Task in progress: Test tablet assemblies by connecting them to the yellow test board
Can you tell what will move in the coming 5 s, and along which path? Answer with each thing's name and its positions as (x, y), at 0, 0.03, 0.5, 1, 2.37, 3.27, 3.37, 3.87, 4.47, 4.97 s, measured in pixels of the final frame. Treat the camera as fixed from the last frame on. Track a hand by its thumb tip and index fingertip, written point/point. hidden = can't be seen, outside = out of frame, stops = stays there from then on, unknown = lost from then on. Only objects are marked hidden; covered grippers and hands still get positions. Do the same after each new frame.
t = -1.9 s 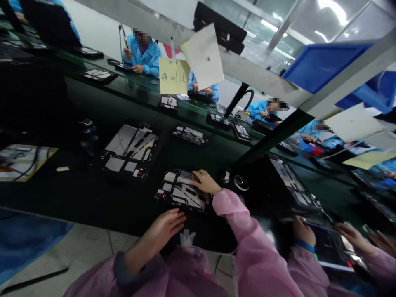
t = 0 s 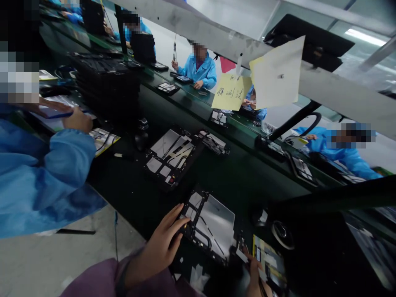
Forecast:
black tablet assembly with silver back: (210, 224) (211, 225) (213, 234) (224, 248) (203, 233) (200, 218) stops
yellow test board: (269, 260) (269, 260) (269, 260) (269, 260) (269, 260) (265, 273) stops
left hand: (179, 233)/(190, 219) (179, 232)/(189, 218) (180, 231)/(190, 234) (204, 202)/(200, 197) (192, 245)/(205, 243) (250, 258)/(251, 261) (249, 261)/(250, 264) (247, 262)/(247, 266) (251, 262)/(251, 264) (250, 261)/(251, 263)

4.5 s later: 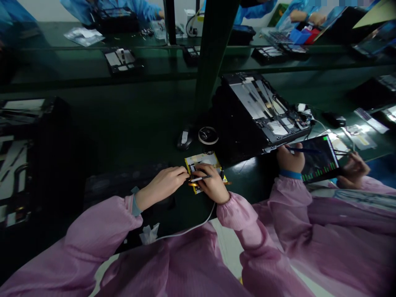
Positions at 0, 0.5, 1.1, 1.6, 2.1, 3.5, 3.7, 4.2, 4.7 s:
left hand: (184, 179)/(189, 178) (183, 178)/(188, 177) (185, 179)/(188, 178) (185, 179)/(188, 178) (184, 178)/(188, 178) (196, 199)/(199, 198) (198, 198)/(196, 197) (204, 191)/(202, 193) (202, 189)/(204, 191)
right hand: (199, 178)/(191, 174) (199, 178)/(191, 174) (201, 180)/(192, 175) (200, 179)/(192, 175) (198, 182)/(192, 180) (218, 193)/(215, 192) (224, 205)/(224, 201) (221, 185)/(218, 182) (211, 186)/(209, 187)

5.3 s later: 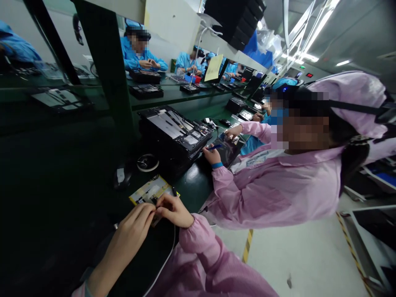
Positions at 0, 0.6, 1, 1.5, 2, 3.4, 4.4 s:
left hand: (151, 216)/(157, 213) (147, 209)/(150, 205) (148, 208)/(152, 206) (149, 208)/(152, 206) (148, 207)/(152, 206) (149, 209)/(152, 208) (153, 209)/(153, 209)
right hand: (158, 210)/(158, 207) (154, 204)/(152, 213) (154, 202)/(153, 206) (155, 203)/(154, 206) stops

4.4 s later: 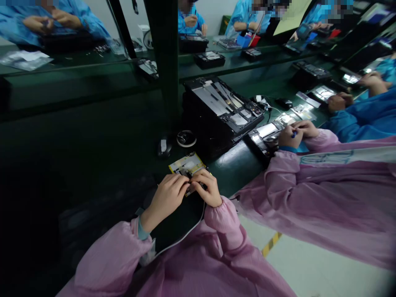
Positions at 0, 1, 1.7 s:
yellow test board: (189, 171) (181, 171) (165, 192)
left hand: (188, 185)/(188, 185) (190, 192)/(188, 177) (52, 236)/(57, 217)
right hand: (193, 181)/(190, 184) (193, 166)/(187, 161) (130, 245)/(112, 247)

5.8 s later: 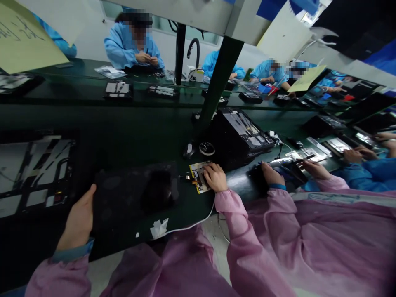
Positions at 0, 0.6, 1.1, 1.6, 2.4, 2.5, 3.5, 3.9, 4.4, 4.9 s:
right hand: (205, 171)/(203, 168) (205, 171)/(203, 167) (206, 172)/(203, 173) (203, 176)/(201, 178) (210, 182)/(206, 183) (207, 184)/(203, 186) (200, 190)/(199, 188) stops

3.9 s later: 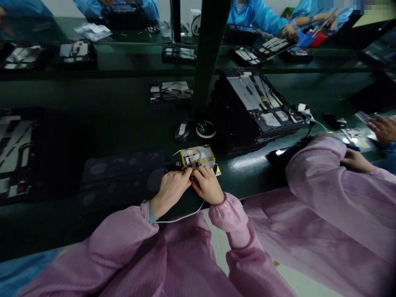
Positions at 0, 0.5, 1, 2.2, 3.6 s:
left hand: (187, 178)/(187, 175) (185, 177)/(185, 177) (185, 178)/(186, 176) (185, 172)/(189, 172) (172, 177)/(181, 168)
right hand: (191, 179)/(191, 177) (191, 179)/(191, 179) (190, 180)/(190, 177) (191, 178)/(188, 179) (205, 165)/(200, 160)

